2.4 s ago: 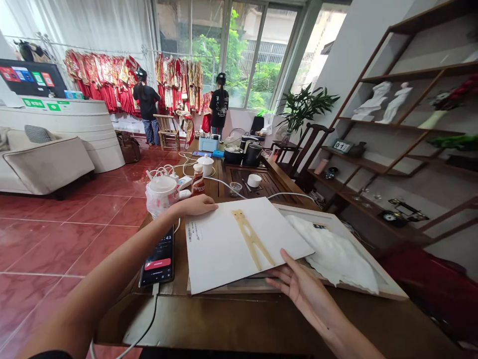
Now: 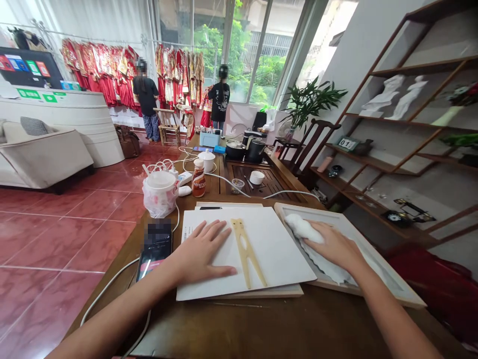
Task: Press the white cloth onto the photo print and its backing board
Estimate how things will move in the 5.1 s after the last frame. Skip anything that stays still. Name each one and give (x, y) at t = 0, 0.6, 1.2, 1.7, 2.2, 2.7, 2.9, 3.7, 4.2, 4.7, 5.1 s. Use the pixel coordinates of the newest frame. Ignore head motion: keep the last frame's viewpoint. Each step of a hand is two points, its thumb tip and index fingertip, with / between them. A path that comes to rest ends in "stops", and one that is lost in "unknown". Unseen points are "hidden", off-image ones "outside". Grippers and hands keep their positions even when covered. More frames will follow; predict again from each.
white backing board with wooden stand: (242, 249) (238, 249) (233, 255) (236, 253) stops
white cloth: hidden (258, 217) (263, 246) (261, 233) (265, 226) (264, 235) (265, 229) (263, 242) (265, 231) (268, 230) (261, 238)

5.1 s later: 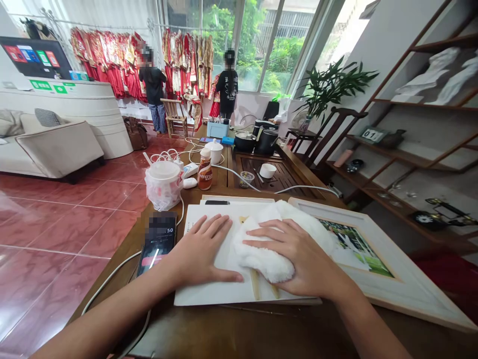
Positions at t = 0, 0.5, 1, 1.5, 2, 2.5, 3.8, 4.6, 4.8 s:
white cloth: (276, 239) (274, 236) (270, 235) (263, 242) (263, 242) (265, 239) (267, 241) (280, 228) (268, 240)
right hand: (272, 274)/(245, 246) (267, 268)/(250, 241) (263, 264)/(246, 237) (260, 274)/(240, 244) (260, 275)/(241, 248) (260, 274)/(245, 246) (260, 273)/(246, 244) (267, 253)/(258, 229) (261, 273)/(245, 242)

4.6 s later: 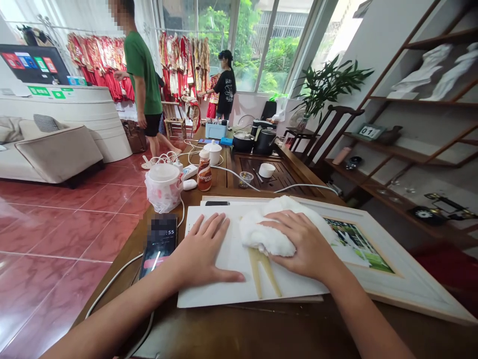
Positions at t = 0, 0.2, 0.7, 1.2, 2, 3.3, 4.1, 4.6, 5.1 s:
white cloth: (280, 227) (268, 239) (272, 236) (273, 237) (280, 228) (265, 243) (275, 232) stops
right hand: (268, 253)/(258, 229) (262, 272)/(246, 242) (265, 267)/(249, 239) (264, 269)/(248, 240) (268, 255)/(257, 230) (262, 272)/(246, 239) (264, 261)/(251, 231) stops

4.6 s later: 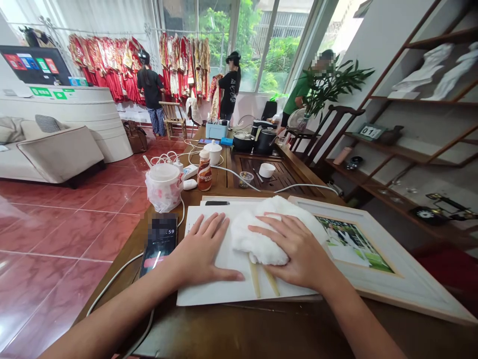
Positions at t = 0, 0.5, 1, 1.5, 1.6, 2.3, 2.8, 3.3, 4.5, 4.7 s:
white cloth: (274, 230) (273, 232) (268, 238) (263, 244) (267, 238) (278, 230) (273, 235) (268, 241) (279, 228) (265, 243)
right hand: (264, 260)/(250, 230) (265, 262)/(248, 233) (266, 270)/(247, 239) (267, 276)/(246, 244) (267, 269)/(248, 240) (268, 259)/(254, 232) (266, 265)/(251, 236) (265, 270)/(248, 240) (268, 255)/(257, 228) (264, 274)/(245, 243)

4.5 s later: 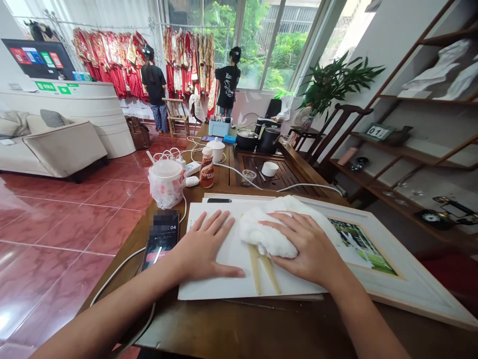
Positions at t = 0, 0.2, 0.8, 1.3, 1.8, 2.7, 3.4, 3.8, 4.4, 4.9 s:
white cloth: (282, 226) (266, 241) (275, 233) (280, 230) (280, 230) (268, 239) (278, 229) (281, 230) (268, 242) (269, 242)
left hand: (246, 279)/(237, 220) (245, 279)/(237, 220) (246, 280)/(240, 221) (215, 210)/(205, 192) (221, 220)/(219, 203) (225, 231)/(228, 215) stops
right hand: (270, 253)/(259, 226) (265, 271)/(247, 240) (268, 266)/(252, 235) (271, 255)/(257, 229) (271, 255)/(257, 229) (267, 271)/(249, 240) (269, 259)/(255, 232) (270, 260)/(257, 233) (269, 274)/(251, 245) (266, 275)/(250, 245)

